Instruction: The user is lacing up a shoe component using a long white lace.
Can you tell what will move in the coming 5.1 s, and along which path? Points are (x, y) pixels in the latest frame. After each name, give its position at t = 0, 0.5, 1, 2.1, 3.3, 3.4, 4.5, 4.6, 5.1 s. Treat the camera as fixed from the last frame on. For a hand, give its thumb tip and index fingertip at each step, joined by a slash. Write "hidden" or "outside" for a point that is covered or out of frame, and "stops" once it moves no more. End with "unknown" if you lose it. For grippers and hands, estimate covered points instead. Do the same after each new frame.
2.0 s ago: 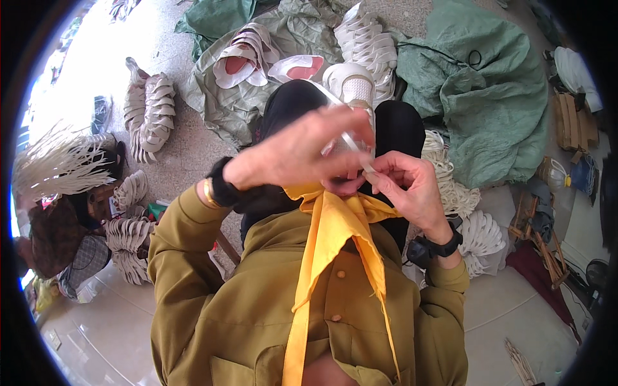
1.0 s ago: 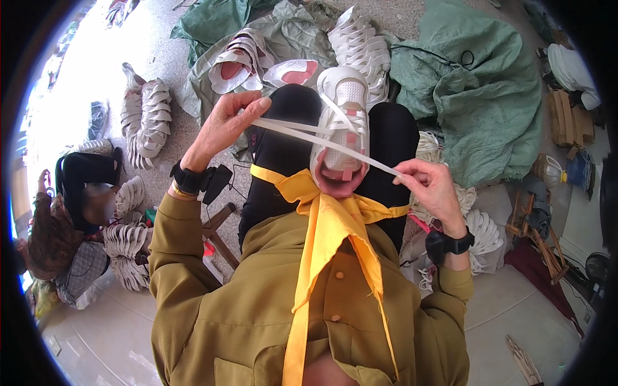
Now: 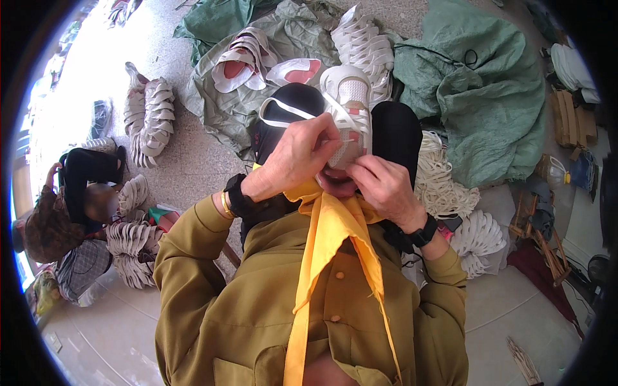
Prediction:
long white shoelace: (328, 120) (337, 117) (339, 110) (345, 132) (360, 138) (360, 138) (366, 137) (369, 138) (369, 125)
left hand: (336, 143)/(330, 137) (334, 137)/(331, 131) (343, 139)/(345, 131) (327, 134)/(322, 123) (333, 133)/(330, 123) (332, 134)/(331, 124) (333, 131)/(331, 130) (340, 136)/(336, 135) (356, 155)/(356, 145)
right hand: (358, 177)/(355, 169) (360, 176)/(356, 170) (356, 173)/(353, 170) (408, 136)/(408, 136) (419, 131)/(412, 121) (408, 130)/(400, 120) (465, 137)/(459, 167) (463, 138)/(456, 164) (365, 151)/(362, 137)

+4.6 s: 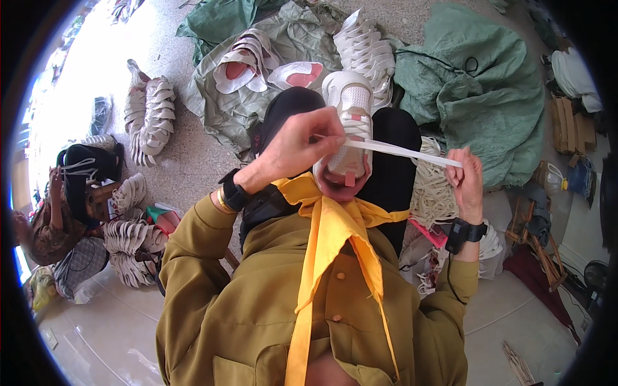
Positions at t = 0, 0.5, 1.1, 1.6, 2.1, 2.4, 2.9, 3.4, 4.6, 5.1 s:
long white shoelace: (369, 144) (369, 131) (364, 136) (363, 136) (366, 132) (366, 130) (365, 125) (365, 125) (333, 135) (339, 138)
left hand: (341, 141)/(337, 141) (357, 160)/(356, 150) (349, 189)/(354, 175) (346, 182)/(345, 178) (344, 177)/(344, 171) (333, 147)/(334, 139) (331, 143)/(335, 134) (332, 141)/(334, 133) (167, 138)/(167, 140) (264, 140)/(263, 125)
right hand: (461, 145)/(454, 171) (365, 157)/(363, 142) (370, 146)/(372, 145) (369, 147)/(371, 147) (358, 143)/(355, 148) (357, 143)/(354, 148) (351, 141)/(355, 143) (349, 138)/(349, 143) (368, 144)/(366, 126) (385, 150)/(384, 143)

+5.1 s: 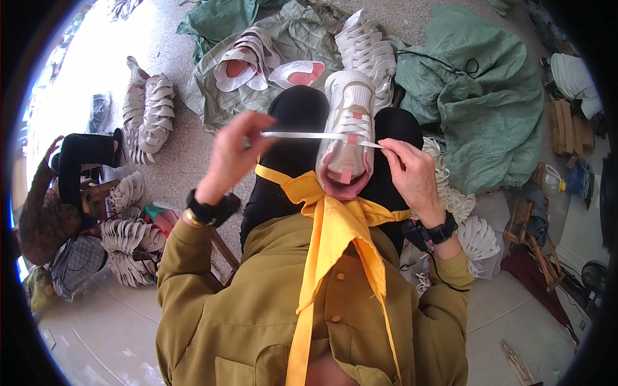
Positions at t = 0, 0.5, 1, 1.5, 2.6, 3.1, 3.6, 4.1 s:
left hand: (267, 139)/(266, 123) (308, 132)/(305, 130) (234, 124)/(229, 122) (167, 125)/(163, 124) (244, 140)/(241, 141) (309, 151)/(306, 150) (318, 142)/(315, 143) (323, 136)/(322, 136)
right hand: (388, 151)/(387, 143) (409, 143)/(408, 138) (462, 163)/(460, 156) (489, 175)/(487, 168) (449, 156)/(442, 152) (383, 143)/(379, 135) (378, 147)/(379, 139) (375, 150)/(378, 144)

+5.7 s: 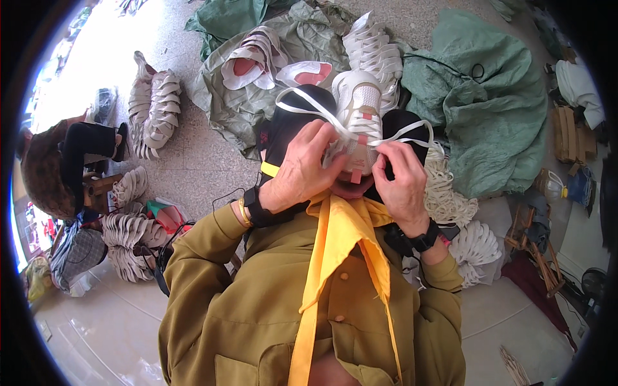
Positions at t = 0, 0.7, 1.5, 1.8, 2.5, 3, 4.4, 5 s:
long white shoelace: (357, 137) (357, 135) (349, 130) (360, 139) (368, 144) (358, 145) stops
left hand: (340, 151)/(336, 140) (338, 148)/(338, 138) (336, 146)/(336, 135) (337, 146)/(337, 137) (350, 152)/(350, 148) (275, 155)/(271, 154) (281, 134)/(267, 134) (198, 123)/(193, 129)
right hand: (381, 160)/(382, 146) (377, 149)/(379, 144) (354, 148)/(354, 143) (384, 188)/(393, 190) (395, 172)/(392, 180) (465, 183)/(463, 195) (415, 148)/(418, 138) (372, 162)/(385, 139)

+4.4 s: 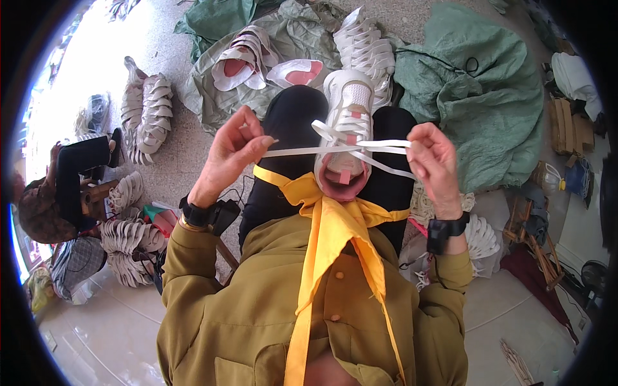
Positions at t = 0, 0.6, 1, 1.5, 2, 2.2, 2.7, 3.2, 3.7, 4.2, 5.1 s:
left hand: (270, 138)/(256, 137) (187, 130)/(182, 136) (190, 131)/(187, 138) (300, 162)/(301, 144) (309, 149)/(308, 146) (302, 145)/(297, 142) (243, 148)/(237, 146) (221, 146)/(216, 143) (274, 148)/(269, 148) (304, 136)/(299, 135) (323, 144)/(316, 140)
right hand: (407, 146)/(410, 136) (364, 161)/(377, 138) (366, 161)/(378, 135) (377, 172)/(385, 157) (386, 169)/(384, 151) (405, 152)/(402, 141) (457, 176)/(455, 168) (447, 175)/(445, 174) (420, 164)/(413, 164) (384, 154)/(387, 149) (377, 166)/(391, 166)

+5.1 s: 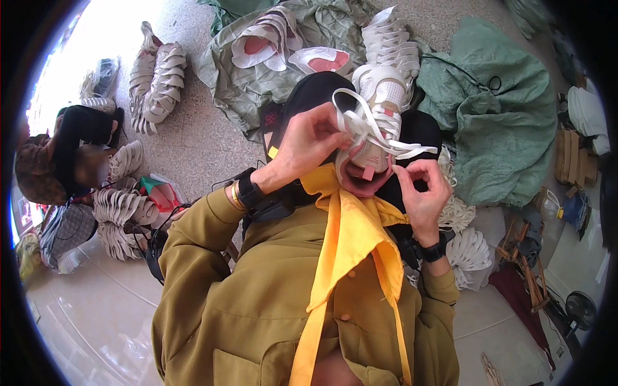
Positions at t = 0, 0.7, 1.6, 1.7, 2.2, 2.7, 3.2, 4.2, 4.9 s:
left hand: (347, 136)/(340, 132) (351, 148)/(354, 144) (352, 149)/(350, 139) (350, 149)/(349, 139) (348, 147)/(350, 137) (350, 147)/(350, 139) (355, 138)/(345, 132) (331, 129)/(328, 126) (346, 186)/(346, 178)
right hand: (397, 167)/(410, 169) (394, 166)/(402, 155) (385, 162)/(389, 156) (372, 172)/(378, 167) (363, 154)/(365, 148) (395, 206)/(399, 207) (413, 155)/(420, 144) (407, 161)/(413, 161) (394, 159)/(400, 153)

